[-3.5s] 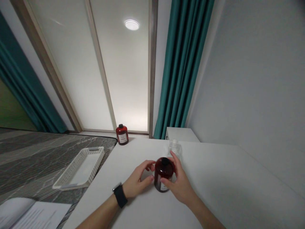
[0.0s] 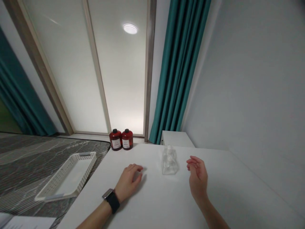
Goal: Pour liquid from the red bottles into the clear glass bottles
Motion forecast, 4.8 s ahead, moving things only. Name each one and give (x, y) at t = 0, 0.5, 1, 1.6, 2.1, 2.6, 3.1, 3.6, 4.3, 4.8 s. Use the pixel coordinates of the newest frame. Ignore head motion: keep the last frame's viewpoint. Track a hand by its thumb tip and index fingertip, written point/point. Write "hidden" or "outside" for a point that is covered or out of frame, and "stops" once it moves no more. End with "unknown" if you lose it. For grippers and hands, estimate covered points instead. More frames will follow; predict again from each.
clear square glass bottle: (170, 165) (165, 167) (129, 162) (114, 158) (114, 157) (112, 158) stops
clear square glass bottle: (169, 154) (169, 154) (169, 154) (131, 156) (125, 155) stops
white pump dispenser top: (169, 148) (169, 148) (169, 149) (130, 150) (124, 148) stops
left hand: (140, 175)/(144, 171) (163, 173)/(164, 159) (127, 165)/(127, 155) (111, 160)/(108, 150) (110, 162)/(109, 152) (108, 163)/(109, 154) (110, 161)/(106, 148) (140, 172)/(144, 168) (151, 180)/(154, 180) (149, 180)/(153, 181)
right hand: (190, 163)/(189, 158) (176, 172)/(170, 164) (168, 156)/(175, 144) (130, 160)/(135, 148) (122, 158)/(129, 146) (121, 158)/(128, 147) (126, 160)/(134, 145) (163, 173)/(159, 166) (170, 175)/(165, 171) (174, 178)/(170, 176)

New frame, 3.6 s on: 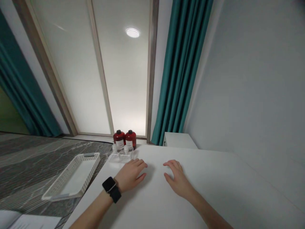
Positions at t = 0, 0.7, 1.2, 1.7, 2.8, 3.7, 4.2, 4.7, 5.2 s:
left hand: (144, 173)/(148, 169) (154, 181)/(158, 181) (153, 181)/(157, 182) (153, 181)/(157, 182) (153, 182)/(157, 183) (151, 187)/(156, 183) (129, 167)/(132, 169) (120, 162)/(121, 163) (121, 161)/(122, 159)
right hand: (167, 174)/(162, 167) (174, 177)/(169, 173) (177, 179)/(173, 178) (175, 181)/(171, 179) (175, 182)/(170, 180) (174, 182)/(170, 180) (157, 174)/(154, 176) (129, 158)/(132, 147) (130, 159)/(134, 146)

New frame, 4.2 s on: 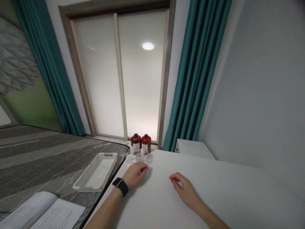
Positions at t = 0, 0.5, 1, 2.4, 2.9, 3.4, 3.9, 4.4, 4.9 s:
red bottle with black cap and white label: (146, 143) (146, 143) (146, 143) (146, 143) (146, 143) (146, 143) (146, 144) (158, 150) (186, 173)
clear square glass bottle: (145, 158) (145, 156) (148, 157) (171, 189) (164, 187) (162, 185) (162, 185) (163, 187) (165, 187)
white pump dispenser top: (142, 152) (143, 152) (148, 151) (173, 181) (165, 179) stops
left hand: (146, 169)/(148, 171) (138, 163)/(138, 164) (139, 162)/(139, 160) (165, 197)/(165, 176) (158, 197)/(160, 175) (156, 197)/(159, 175) (159, 199)/(161, 178) (157, 199)/(161, 177) (156, 196)/(161, 176)
right hand: (173, 180)/(170, 181) (145, 160)/(148, 150) (146, 161)/(150, 149) (177, 198)/(177, 174) (175, 176)/(172, 168) (149, 151)/(154, 140) (144, 146)/(149, 135) (156, 152)/(159, 141) (186, 176)/(189, 160)

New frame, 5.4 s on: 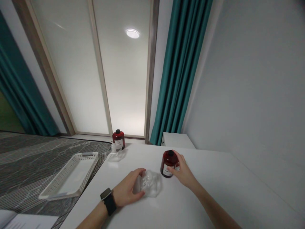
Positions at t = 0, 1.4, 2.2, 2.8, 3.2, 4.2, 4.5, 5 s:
clear square glass bottle: (150, 183) (149, 185) (150, 185) (159, 191) (161, 187) stops
white pump dispenser top: (149, 176) (162, 183) (163, 182) (159, 184) (160, 180) (162, 179) stops
left hand: (141, 193)/(145, 171) (149, 196)/(150, 173) (150, 197)/(150, 173) (147, 187)/(152, 175) (154, 185)/(162, 169) (160, 196)/(158, 175) (160, 195)/(157, 178) (160, 194)/(157, 179)
right hand: (169, 167)/(172, 151) (162, 180)/(159, 181) (163, 187)/(160, 179) (160, 203)/(160, 168) (160, 196)/(163, 165) (163, 183)/(166, 164) (162, 185)/(164, 164) (162, 184)/(164, 165)

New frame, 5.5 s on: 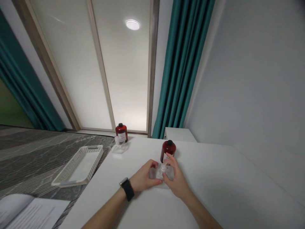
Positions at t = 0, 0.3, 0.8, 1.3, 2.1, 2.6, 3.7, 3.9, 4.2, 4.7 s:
white pump dispenser top: (163, 168) (164, 167) (164, 168) (164, 167) (168, 163) (177, 159) (178, 162) (179, 160) (179, 161) (179, 158)
left hand: (161, 182)/(159, 168) (162, 182)/(159, 168) (162, 182)/(160, 168) (162, 182)/(160, 168) (161, 186)/(160, 167) (162, 183)/(161, 165) (161, 178)/(159, 160) (161, 178)/(160, 161) (161, 178)/(160, 161) (160, 174)/(158, 159)
right hand: (164, 173)/(166, 154) (165, 171)/(171, 152) (166, 174)/(167, 155) (166, 171)/(170, 153) (168, 168)/(173, 151) (179, 161)/(182, 154) (179, 163)/(183, 158) (181, 162)/(184, 157) (182, 161)/(185, 157) (182, 159)/(187, 151)

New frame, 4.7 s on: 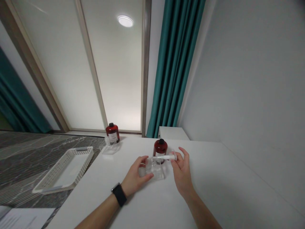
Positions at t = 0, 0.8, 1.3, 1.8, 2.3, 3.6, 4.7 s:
red bottle with black cap and white label: (160, 151) (160, 151) (160, 151) (160, 151) (160, 151) (160, 151) (153, 152)
clear square glass bottle: (154, 169) (151, 167) (158, 173) (157, 173) (160, 177) stops
white pump dispenser top: (169, 157) (163, 167) (180, 158) (181, 159) (181, 160) hidden (182, 162)
left hand: (151, 174)/(149, 158) (149, 171)/(147, 156) (152, 181)/(153, 162) (153, 180)/(153, 162) (154, 183)/(155, 165) (151, 175)/(152, 161) (156, 155)/(153, 141)
right hand: (172, 158)/(177, 149) (164, 171)/(167, 154) (181, 161)/(184, 153) (181, 162)/(181, 152) (181, 162)/(180, 153) (178, 157)/(176, 152) (169, 163)/(166, 154)

